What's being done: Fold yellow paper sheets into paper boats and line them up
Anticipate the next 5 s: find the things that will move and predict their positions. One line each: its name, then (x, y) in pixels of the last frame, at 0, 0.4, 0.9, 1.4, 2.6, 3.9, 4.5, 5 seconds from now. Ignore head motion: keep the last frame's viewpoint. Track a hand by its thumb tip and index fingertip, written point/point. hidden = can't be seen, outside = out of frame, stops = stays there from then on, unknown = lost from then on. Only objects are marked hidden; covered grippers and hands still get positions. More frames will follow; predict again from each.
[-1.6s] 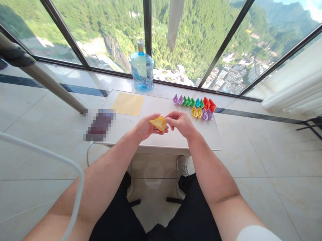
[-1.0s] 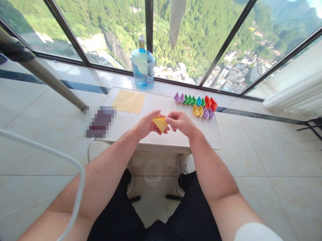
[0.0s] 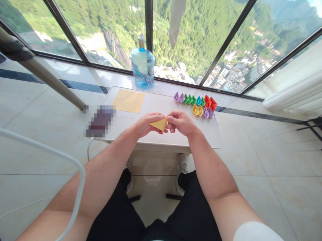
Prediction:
folded yellow paper: (160, 125) (162, 125) (160, 117) (161, 116) (161, 117) (164, 116) (163, 114) (162, 119)
left hand: (165, 117)/(167, 121) (167, 121)/(165, 121) (168, 117)/(162, 114) (166, 117)/(163, 115) (167, 123)/(166, 122) (170, 122)/(167, 120) (160, 114)/(159, 111) (164, 118)/(162, 116)
right hand: (167, 118)/(167, 121) (167, 117)/(167, 121) (163, 114)/(164, 114) (161, 115)/(163, 114) (162, 113)/(162, 114) (165, 115)/(166, 117) (167, 116)/(166, 112) (168, 119)/(166, 118)

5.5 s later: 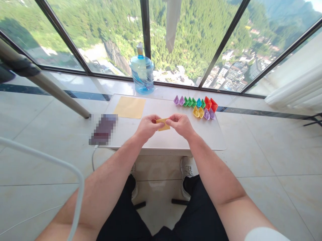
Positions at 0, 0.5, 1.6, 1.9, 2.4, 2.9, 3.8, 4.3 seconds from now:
folded yellow paper: (164, 125) (163, 117) (167, 121) (164, 119) (165, 120) (165, 118) stops
left hand: (166, 124)/(162, 123) (164, 121)/(161, 114) (166, 122)/(162, 120) (163, 119)/(159, 118) (165, 120)/(162, 119) (164, 121)/(161, 118) (162, 121)/(159, 120) (165, 119)/(160, 115)
right hand: (165, 122)/(167, 122) (166, 120)/(169, 116) (166, 121)/(166, 121) (168, 120)/(166, 116) (168, 120)/(167, 117) (171, 120)/(170, 119) stops

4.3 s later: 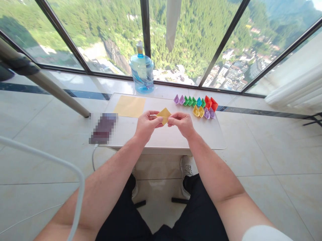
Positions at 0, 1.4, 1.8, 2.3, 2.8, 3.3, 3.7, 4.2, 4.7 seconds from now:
left hand: (165, 118)/(160, 114) (165, 118)/(162, 118) (164, 117)/(161, 119) (165, 117)/(163, 121) (165, 116)/(161, 119) (166, 119)/(163, 118) (166, 118)/(162, 118) (168, 118)/(165, 119) (168, 119)/(166, 119)
right hand: (167, 119)/(169, 120) (165, 117)/(165, 119) (167, 116)/(165, 121) (163, 118)/(166, 123) (164, 117)/(166, 121) (163, 118)/(163, 118) (163, 119)/(162, 118) (165, 116)/(166, 117) (166, 115)/(167, 119)

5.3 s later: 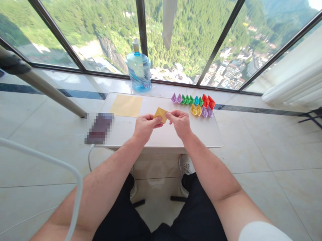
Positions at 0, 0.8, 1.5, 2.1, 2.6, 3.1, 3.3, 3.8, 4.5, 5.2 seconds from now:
folded yellow paper: (160, 115) (161, 116) (164, 118) (163, 120) stops
right hand: (164, 112)/(168, 118) (165, 112)/(166, 115) (162, 118)/(163, 121) (163, 119)/(161, 117) (167, 122)/(163, 120) (162, 119)/(162, 116) (161, 121)/(161, 117) (161, 119)/(162, 119) (160, 120)/(163, 120) (163, 118)/(163, 119)

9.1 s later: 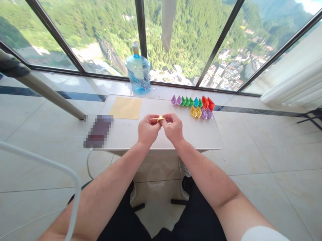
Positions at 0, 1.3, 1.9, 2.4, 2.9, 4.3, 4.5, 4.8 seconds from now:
folded yellow paper: (160, 118) (162, 119) (160, 121) (159, 122) (161, 125) (159, 121) stops
left hand: (164, 122)/(160, 118) (161, 120)/(161, 117) (159, 120)/(158, 118) (158, 118)/(157, 118) (164, 120)/(161, 119) (160, 118)/(158, 116) (161, 120)/(159, 116) (161, 123)/(159, 116)

